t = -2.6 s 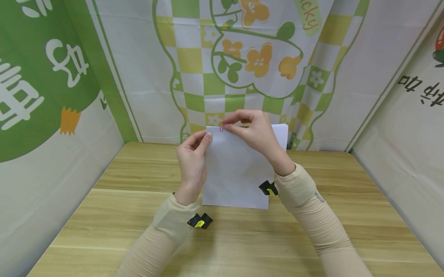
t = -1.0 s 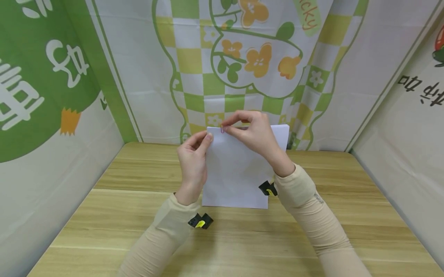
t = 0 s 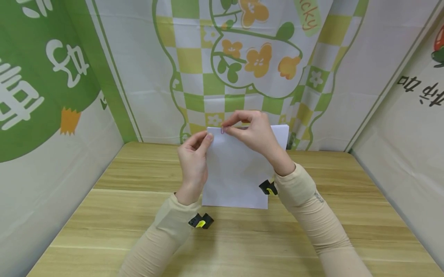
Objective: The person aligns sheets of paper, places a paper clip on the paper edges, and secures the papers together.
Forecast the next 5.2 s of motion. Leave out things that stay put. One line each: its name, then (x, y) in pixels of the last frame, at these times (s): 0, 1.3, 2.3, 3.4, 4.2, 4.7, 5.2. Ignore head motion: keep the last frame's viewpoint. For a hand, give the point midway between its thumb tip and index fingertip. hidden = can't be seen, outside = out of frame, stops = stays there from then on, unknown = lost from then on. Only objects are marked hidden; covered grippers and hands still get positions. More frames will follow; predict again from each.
right hand: (218, 128) (218, 130) (227, 126) (252, 123) (272, 123) (268, 135) (266, 143)

